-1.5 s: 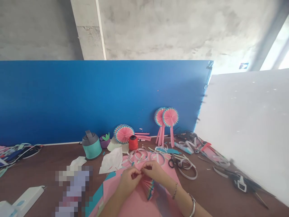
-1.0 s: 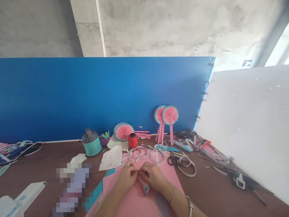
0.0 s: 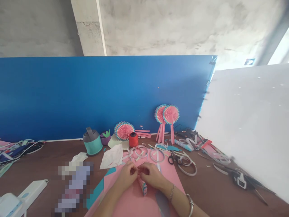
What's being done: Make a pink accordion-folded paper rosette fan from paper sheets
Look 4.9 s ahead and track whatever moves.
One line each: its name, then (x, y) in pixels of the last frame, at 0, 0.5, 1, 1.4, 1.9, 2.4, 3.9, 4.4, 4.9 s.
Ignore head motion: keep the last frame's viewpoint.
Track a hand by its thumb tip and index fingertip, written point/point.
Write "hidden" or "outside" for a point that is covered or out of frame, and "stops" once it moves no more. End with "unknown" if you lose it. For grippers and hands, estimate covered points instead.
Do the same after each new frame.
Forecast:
pink pleated paper fan with teal edges: (142, 183) (141, 182) (142, 182) (140, 173) (142, 178) (140, 179) (137, 172) (138, 175) (136, 178)
left hand: (136, 173)/(137, 174) (135, 171)/(138, 173) (135, 171)/(137, 174) (130, 173)/(130, 173) (136, 172)/(134, 172) (134, 176)/(137, 176) (135, 164)/(133, 169) (136, 174)/(132, 178) (139, 167)/(131, 177)
right hand: (142, 175)/(137, 172) (143, 171)/(140, 173) (142, 171)/(139, 174) (145, 171)/(144, 175) (146, 172)/(146, 175) (146, 173)/(146, 176) (144, 173)/(143, 176) (144, 174)/(144, 176) (144, 182)/(142, 184)

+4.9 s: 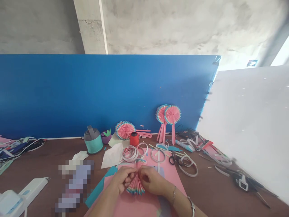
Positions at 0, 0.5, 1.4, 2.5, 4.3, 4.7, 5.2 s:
pink pleated paper fan with teal edges: (137, 178) (137, 183) (138, 181) (143, 182) (138, 181) (140, 182) (141, 182)
black-handled scissors: (176, 159) (176, 159) (176, 159) (173, 160) hidden (159, 174) (154, 176)
left hand: (139, 167)/(131, 176) (139, 176)/(136, 181) (136, 178)/(133, 178) (144, 174)/(140, 171) (138, 171)/(140, 172) (138, 169)/(141, 169) (139, 170)/(141, 169)
right hand: (145, 182)/(143, 183) (143, 173)/(143, 176) (149, 176)/(147, 177) (171, 153)/(171, 155) unknown

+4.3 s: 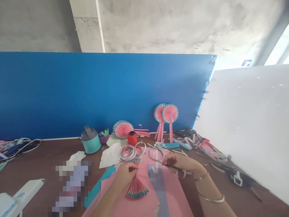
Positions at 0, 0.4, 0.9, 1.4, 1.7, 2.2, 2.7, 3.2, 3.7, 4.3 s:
black-handled scissors: hidden (157, 173) (152, 175) (148, 175) (146, 175) (147, 174) (145, 174) (147, 174) (148, 174) (170, 153)
left hand: (136, 170)/(139, 171) (136, 168)/(139, 168) (137, 169)/(140, 168) (136, 169)/(139, 169) (137, 169)/(139, 169) (137, 169)/(140, 169) (137, 169)/(140, 168) (138, 164)/(140, 165) (137, 172)/(138, 176) (124, 158)/(122, 161)

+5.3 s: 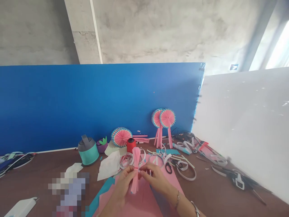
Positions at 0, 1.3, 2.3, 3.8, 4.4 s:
pink pleated paper fan with teal edges: (136, 170) (142, 170) (141, 172) (139, 170) (141, 167)
left hand: (138, 169)/(138, 174) (142, 173)/(138, 170) (138, 173)/(141, 172) (141, 173)/(142, 168) (139, 171)/(140, 172)
right hand: (140, 172)/(139, 176) (141, 172)/(145, 177) (141, 169)/(142, 177) (143, 170)/(141, 172) (143, 169)/(141, 172)

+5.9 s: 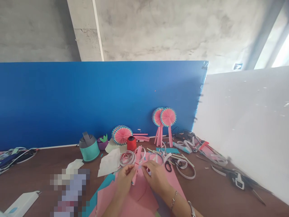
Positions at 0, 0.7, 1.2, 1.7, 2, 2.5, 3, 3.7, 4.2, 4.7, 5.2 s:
pink pleated paper fan with teal edges: (138, 166) (139, 167) (139, 167) (142, 170) (140, 171) (133, 167) (140, 174) (138, 170) (142, 177) (141, 171) (140, 171)
left hand: (138, 167)/(138, 168) (140, 169)/(141, 167) (140, 169)/(139, 165) (141, 169)/(142, 172) (139, 169)/(140, 170) (132, 162)/(133, 166) unknown
right hand: (144, 167)/(142, 170) (143, 167)/(142, 172) (143, 166)/(141, 171) (142, 166)/(143, 170) (139, 169)/(138, 168) (143, 178)/(139, 174) (146, 170)/(146, 166) (145, 165)/(144, 164) (145, 164)/(146, 168) (143, 169)/(143, 165) (142, 171)/(142, 166)

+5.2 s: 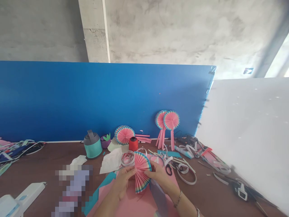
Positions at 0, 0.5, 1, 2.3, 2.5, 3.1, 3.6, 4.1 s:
pink pleated paper fan with teal edges: (141, 172) (136, 168) (137, 172) (139, 173) (135, 169) (123, 161) (120, 165) hidden
left hand: (139, 168)/(142, 168) (134, 165)/(136, 165) (136, 169)/(138, 169) (138, 171)/(140, 174) (134, 165)/(137, 168) (124, 159)/(126, 157) (124, 163)/(123, 163) unknown
right hand: (143, 172)/(143, 167) (146, 175)/(143, 167) (149, 166)/(144, 167) (150, 165)/(144, 161) (155, 161)/(150, 157) (158, 164)/(156, 166) (155, 161)/(154, 163) (132, 165)/(128, 163)

